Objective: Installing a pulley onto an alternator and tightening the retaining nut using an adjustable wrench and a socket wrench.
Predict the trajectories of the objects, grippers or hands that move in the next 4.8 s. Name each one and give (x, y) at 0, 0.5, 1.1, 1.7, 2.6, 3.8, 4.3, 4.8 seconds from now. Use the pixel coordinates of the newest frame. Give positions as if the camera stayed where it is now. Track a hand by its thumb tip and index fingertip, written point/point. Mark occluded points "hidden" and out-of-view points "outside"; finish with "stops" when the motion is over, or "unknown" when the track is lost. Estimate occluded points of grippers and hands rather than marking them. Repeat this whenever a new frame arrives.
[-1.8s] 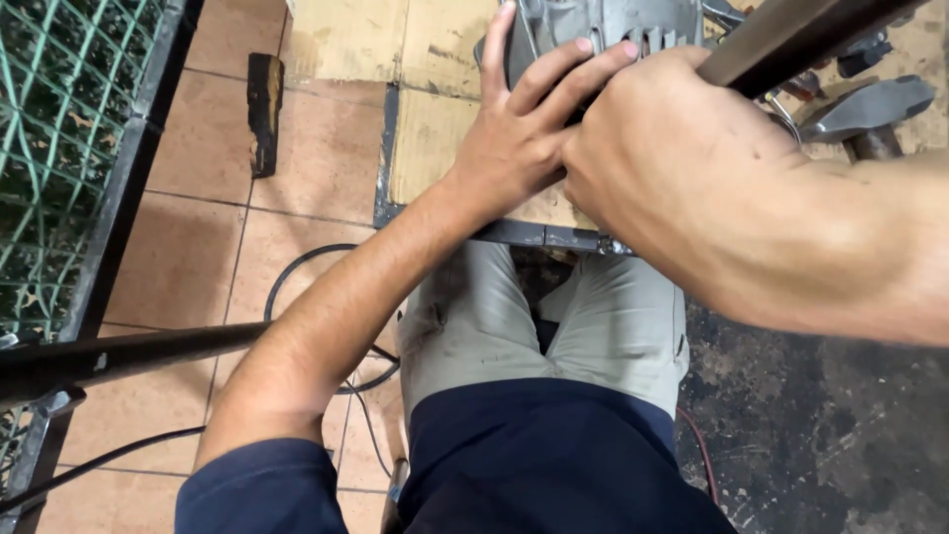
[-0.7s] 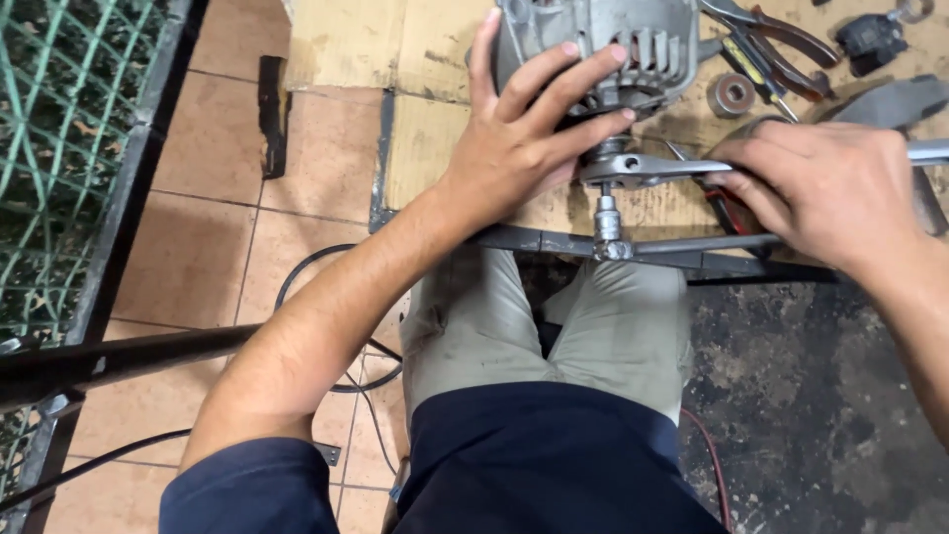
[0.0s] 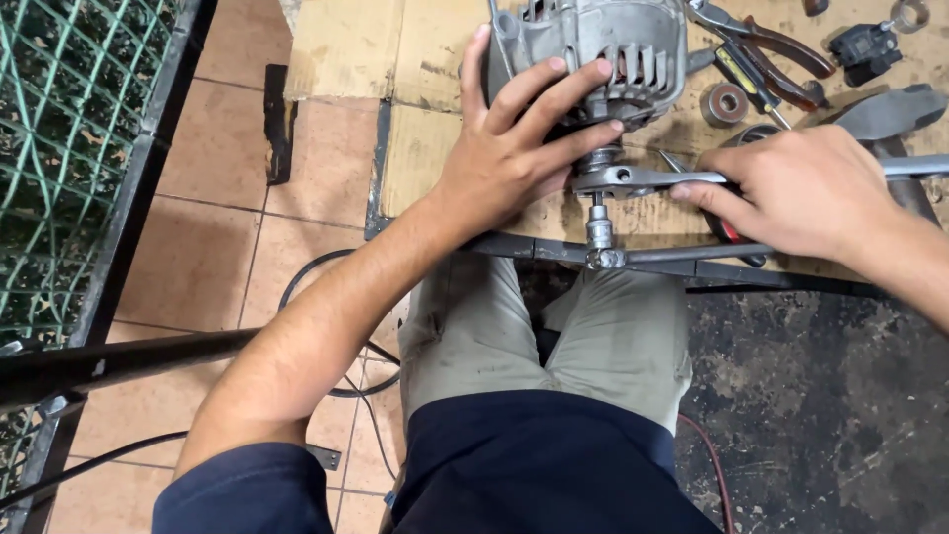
grey metal alternator: (590, 56) (594, 49) (599, 50) (600, 46) (597, 44) (601, 49) (601, 39) (599, 42)
silver adjustable wrench: (756, 174) (754, 176) (804, 174) (725, 152) (726, 164) (871, 58) outside outside
left hand: (592, 140)/(613, 120) (575, 134)/(615, 118) (583, 154)/(617, 117) (577, 157)/(621, 116) (589, 137)/(621, 113) (596, 133)/(621, 112) (597, 138)/(619, 112) (589, 136)/(614, 109)
right hand: (679, 193)/(719, 188) (674, 192)/(704, 185) (803, 241)/(800, 163) (739, 161)/(770, 142) (707, 190)/(765, 167) (880, 81)/(909, 84) unknown

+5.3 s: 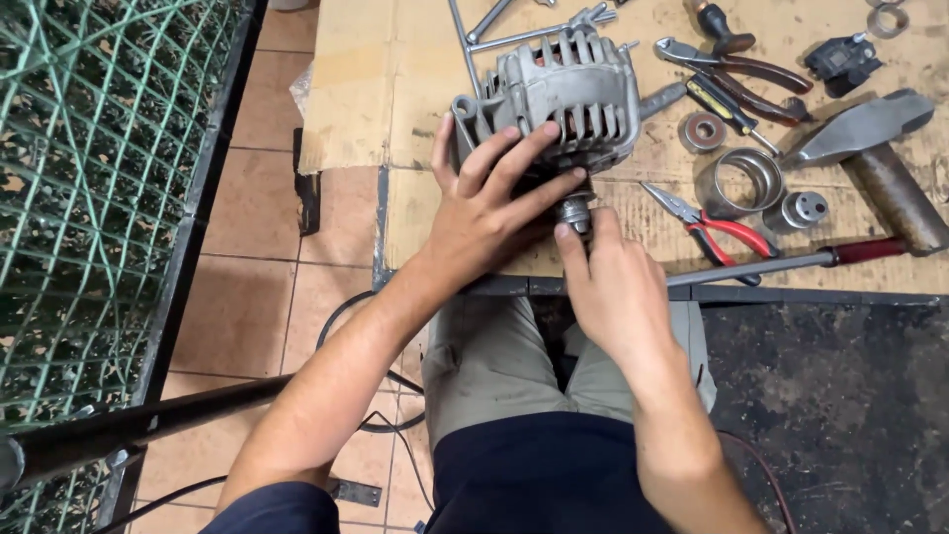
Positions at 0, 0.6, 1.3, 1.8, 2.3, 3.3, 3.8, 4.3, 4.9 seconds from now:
grey metal alternator: (558, 111) (554, 110) (555, 102) (556, 102) (556, 103) (584, 153) (592, 195) (585, 193) (595, 201)
red-handled socket wrench: (749, 268) (752, 269) (941, 358) (828, 113) outside outside stops
left hand: (560, 184)/(578, 162) (547, 190)/(576, 170) (541, 194)/(560, 151) (552, 202)/(526, 126) (535, 199)/(494, 106) (552, 192)/(511, 171) (534, 250)/(513, 218) (520, 260)/(501, 193) (559, 272)/(516, 177)
right hand: (563, 228)/(590, 223) (568, 242)/(594, 222) (791, 261)/(802, 231) outside outside (713, 82)/(650, 78) (741, 223)/(703, 201) (687, 213)/(683, 193) (712, 218)/(702, 152)

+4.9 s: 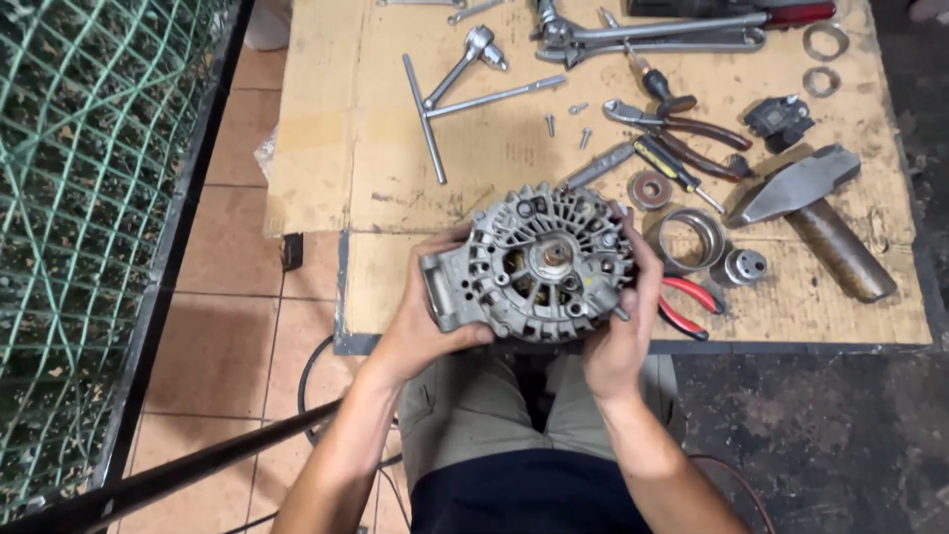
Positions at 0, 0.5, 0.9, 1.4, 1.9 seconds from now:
black plastic voltage regulator: (778, 122) (778, 122) (784, 120) (789, 113) (743, 139)
left hand: (503, 337)/(464, 242) (496, 333)/(466, 236) (483, 337)/(456, 226) (490, 333)/(459, 232) (478, 357)/(429, 235)
right hand: (638, 292)/(634, 221) (819, 122)/(867, 98) (763, 125)/(834, 101) (754, 120)/(833, 119) (720, 202)/(757, 84)

